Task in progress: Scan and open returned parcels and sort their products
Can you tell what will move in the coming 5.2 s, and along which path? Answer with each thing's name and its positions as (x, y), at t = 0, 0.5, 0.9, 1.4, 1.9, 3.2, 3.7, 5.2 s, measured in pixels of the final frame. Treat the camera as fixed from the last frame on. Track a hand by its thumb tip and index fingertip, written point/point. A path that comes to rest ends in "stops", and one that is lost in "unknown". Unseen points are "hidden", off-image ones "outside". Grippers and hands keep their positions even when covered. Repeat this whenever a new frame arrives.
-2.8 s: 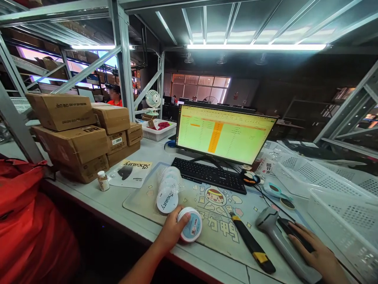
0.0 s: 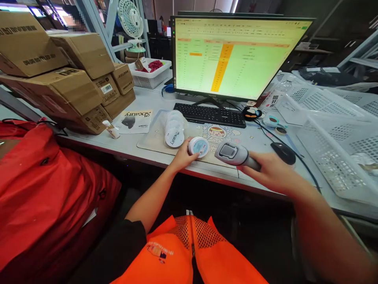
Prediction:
white round powder jar: (198, 148) (199, 146) (203, 147) (219, 143) stops
white round powder jar: (174, 137) (174, 137) (174, 137) (174, 137) hidden (195, 154) (195, 160) (206, 155)
gray handheld barcode scanner: (236, 156) (254, 142) (270, 156) stops
black and yellow utility knife: (246, 157) (246, 157) (239, 153) (244, 155) (250, 158) stops
left hand: (199, 154)/(195, 139) (199, 153)/(192, 137) (206, 150)/(199, 137) (204, 141)/(202, 133) (168, 133)/(170, 125) (178, 152)/(179, 140) (202, 181)/(203, 151) (201, 161)/(202, 160)
right hand: (239, 165)/(241, 165) (251, 152)/(257, 151) (239, 155)/(237, 147) (241, 153)/(242, 147) (187, 145)/(183, 137) (198, 155)/(198, 142) (202, 150)/(184, 151) (203, 164)/(207, 145)

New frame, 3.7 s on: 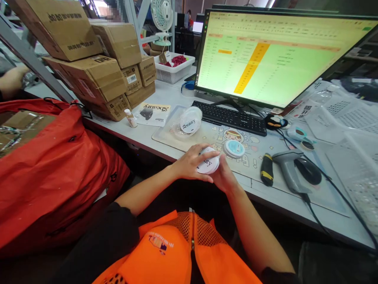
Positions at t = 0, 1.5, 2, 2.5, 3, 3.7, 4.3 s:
white round powder jar: (208, 161) (220, 159) (220, 157) (222, 169) (207, 163) (210, 166) (188, 151)
left hand: (214, 184)/(219, 153) (215, 163)/(216, 162) (211, 161)/(212, 159) (222, 177)/(224, 163) (201, 141)/(218, 145) (216, 178)/(226, 163) (179, 117)/(181, 123)
right hand: (218, 152)/(198, 150) (218, 167)/(223, 148) (226, 163)/(221, 149) (236, 164)/(215, 158) (205, 178)/(211, 152) (216, 151)/(203, 153) (188, 124)/(188, 124)

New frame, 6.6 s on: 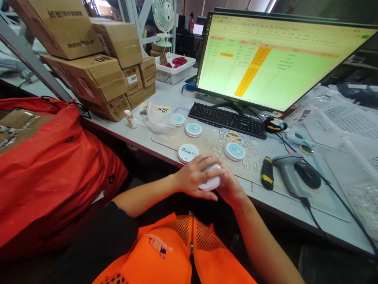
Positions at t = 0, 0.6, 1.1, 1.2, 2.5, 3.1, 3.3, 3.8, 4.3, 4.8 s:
white round powder jar: (210, 177) (206, 171) (230, 180) (222, 179) (201, 176) (197, 166) (196, 167) (209, 174) (195, 154) (186, 141)
white round powder jar: (194, 129) (194, 129) (194, 129) (194, 129) (194, 129) (194, 129) (194, 129) (194, 129) (192, 127) (208, 126)
left hand: (218, 200)/(228, 173) (204, 156)/(213, 156) (215, 181)/(214, 179) (218, 189)/(214, 181) (183, 154)/(203, 153) (189, 149)/(206, 146) (190, 144)/(208, 148) (212, 189)/(219, 154) (200, 147)/(199, 136) (192, 150)/(192, 139)
right hand: (222, 175)/(206, 162) (199, 187)/(207, 183) (247, 192)/(235, 173) (231, 190)/(230, 175) (200, 198)/(208, 188) (193, 184)/(198, 179) (196, 181)/(200, 180) (211, 181)/(203, 172) (195, 125)/(198, 128) (204, 124)/(210, 126)

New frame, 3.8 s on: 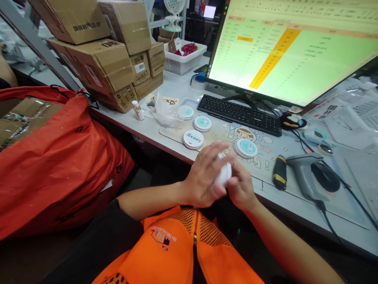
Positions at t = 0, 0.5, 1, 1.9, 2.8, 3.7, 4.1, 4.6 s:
white round powder jar: (222, 172) (206, 150) (196, 136) stops
white round powder jar: (203, 124) (202, 121) (220, 120) (218, 179) (234, 187) (211, 175) (235, 177) (193, 128)
left hand: (227, 189)/(236, 151) (210, 143)/(210, 131) (203, 145)/(203, 133) (210, 145)/(220, 153) (217, 180)/(215, 180) (208, 155)/(223, 156) (249, 234)/(261, 193) (179, 110)/(184, 111)
right hand: (224, 179)/(214, 168) (205, 119)/(208, 122) (216, 118)/(221, 120) (222, 194)/(223, 198) (249, 200)/(241, 188) (208, 190)/(212, 186) (229, 173)/(212, 166) (190, 132)/(196, 128)

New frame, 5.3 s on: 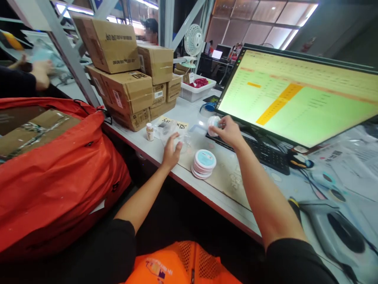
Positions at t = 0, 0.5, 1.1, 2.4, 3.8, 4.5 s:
white round powder jar: (214, 125) (223, 246) (236, 259) (236, 245) (227, 234) (227, 235)
clear plastic bag: (173, 138) (177, 148) stops
left hand: (181, 143)/(180, 135) (226, 270)/(243, 240) (212, 207)/(213, 208) (238, 258)/(233, 240) (226, 226)/(232, 209) (222, 220)/(238, 210)
right hand: (211, 129)/(217, 126) (218, 257)/(217, 236) (230, 283)/(239, 263) (249, 262)/(233, 237) (224, 252)/(233, 248) (223, 247)/(229, 246)

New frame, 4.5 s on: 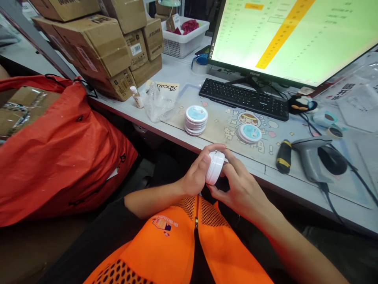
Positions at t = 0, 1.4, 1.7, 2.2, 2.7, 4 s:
white round powder jar: (214, 167) (222, 167) (222, 164) (219, 155) (211, 160) (200, 111)
left hand: (207, 153)/(225, 148) (224, 172)/(239, 146) (227, 177)/(244, 146) (215, 155)/(227, 136) (203, 152)/(216, 141) (203, 132)/(190, 101)
right hand: (213, 178)/(217, 175) (213, 181)/(221, 176) (215, 180)/(220, 166) (234, 148)/(217, 156) (203, 172)/(216, 164) unknown

